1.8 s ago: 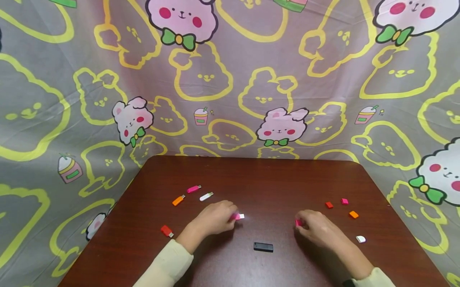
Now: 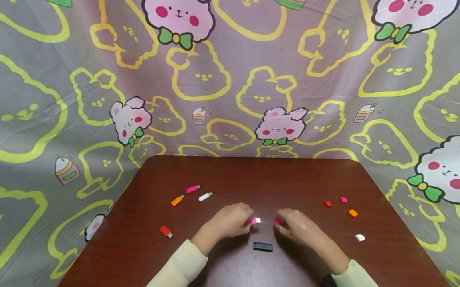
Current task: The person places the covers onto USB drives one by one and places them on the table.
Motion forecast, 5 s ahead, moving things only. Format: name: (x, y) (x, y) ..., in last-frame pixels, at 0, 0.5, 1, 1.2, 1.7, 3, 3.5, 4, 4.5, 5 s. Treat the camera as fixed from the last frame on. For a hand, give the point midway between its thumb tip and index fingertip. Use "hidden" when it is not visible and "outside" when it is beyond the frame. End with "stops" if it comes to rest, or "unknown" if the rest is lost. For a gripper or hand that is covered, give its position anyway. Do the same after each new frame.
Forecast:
pink USB drive: (253, 221) (255, 221) (257, 222) (258, 222) (258, 221) (259, 224) (261, 223) stops
pink USB cap: (278, 222) (275, 221) (272, 221) (271, 221) (270, 222) stops
left hand: (249, 223) (250, 224) (252, 224) (253, 225) (254, 225) (256, 226) stops
right hand: (277, 226) (274, 225) (271, 225) (270, 225) (268, 226) (265, 227) (265, 226) (267, 226) (269, 226) (271, 228)

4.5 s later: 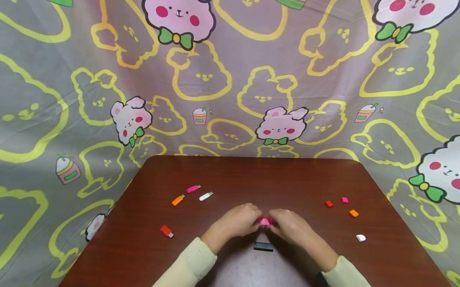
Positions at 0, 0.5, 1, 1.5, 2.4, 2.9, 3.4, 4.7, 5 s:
left hand: (258, 224) (259, 227) (257, 229) (256, 231) (248, 218) (238, 217) (232, 214) (215, 206) (209, 205)
right hand: (270, 226) (271, 228) (270, 231) (270, 233) (282, 224) (286, 224) (290, 225) (309, 226) (316, 227)

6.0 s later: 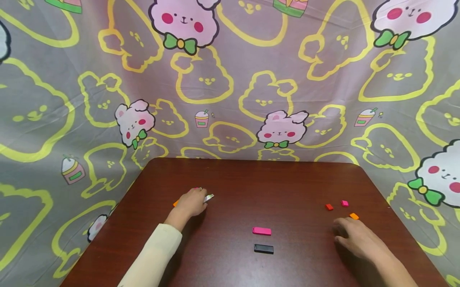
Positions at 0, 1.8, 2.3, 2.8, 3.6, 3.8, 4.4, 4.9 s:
white USB drive: (208, 198) (209, 197) (210, 197) (209, 197) (219, 202) (220, 204) (225, 205) (235, 207)
white USB cap: (361, 241) (361, 241) (360, 240) (357, 236) (330, 224) (326, 223) (317, 221) (303, 216)
left hand: (204, 202) (206, 201) (206, 201) (205, 201) (213, 207) (215, 208) (220, 209) (230, 210)
right hand: (335, 233) (358, 243) (361, 242) (356, 239) (329, 228) (325, 227) (316, 225) (303, 220)

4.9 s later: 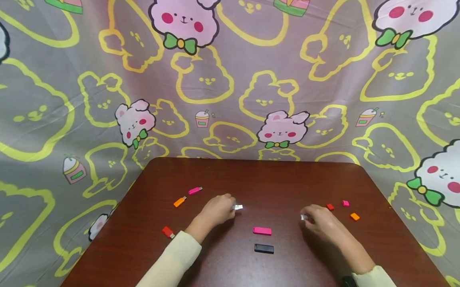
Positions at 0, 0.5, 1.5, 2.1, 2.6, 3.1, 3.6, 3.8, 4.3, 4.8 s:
white USB drive: (236, 207) (240, 209) (251, 209) (253, 210) (255, 211) (256, 211) stops
white USB cap: (304, 217) (294, 216) (279, 212) (273, 212) (270, 212) (268, 213) stops
left hand: (231, 211) (235, 212) (245, 213) (247, 213) (250, 213) (252, 214) stops
right hand: (304, 221) (294, 218) (279, 214) (272, 214) (269, 214) (267, 215) (266, 215) stops

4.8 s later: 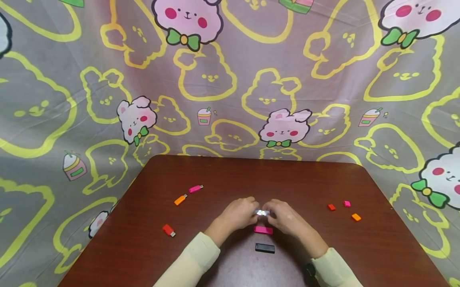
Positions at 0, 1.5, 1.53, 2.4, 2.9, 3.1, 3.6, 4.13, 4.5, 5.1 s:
left hand: (255, 214) (259, 214) (259, 214) (256, 216) (257, 217) (255, 216) (242, 207) (223, 203) (210, 202) (194, 201)
right hand: (265, 216) (266, 214) (266, 214) (266, 216) (268, 216) (267, 215) (278, 210) (302, 212) (319, 212) (340, 216)

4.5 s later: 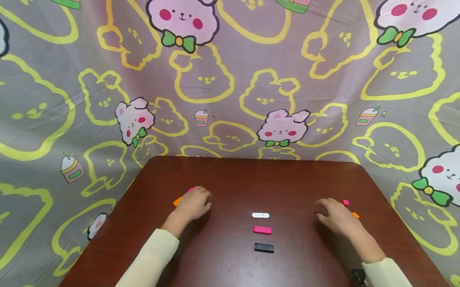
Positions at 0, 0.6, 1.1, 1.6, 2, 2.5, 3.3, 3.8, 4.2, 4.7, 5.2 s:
orange USB drive: (178, 202) hidden hidden hidden (182, 199) (181, 200) (187, 200) (202, 202) (216, 205) (225, 206) (239, 210)
orange USB cap: (356, 215) (356, 215) (356, 215) (356, 215) (355, 216) (354, 218) (344, 215) (331, 214) (319, 212) (310, 213) (296, 212)
left hand: (209, 203) (193, 201) (187, 200) (186, 201) (183, 202) (179, 204) (186, 204) (199, 206) (212, 209) (222, 211) (236, 214)
right hand: (317, 212) (339, 215) (351, 217) (353, 218) (354, 218) (355, 219) (343, 217) (330, 217) (319, 217) (309, 216) (295, 215)

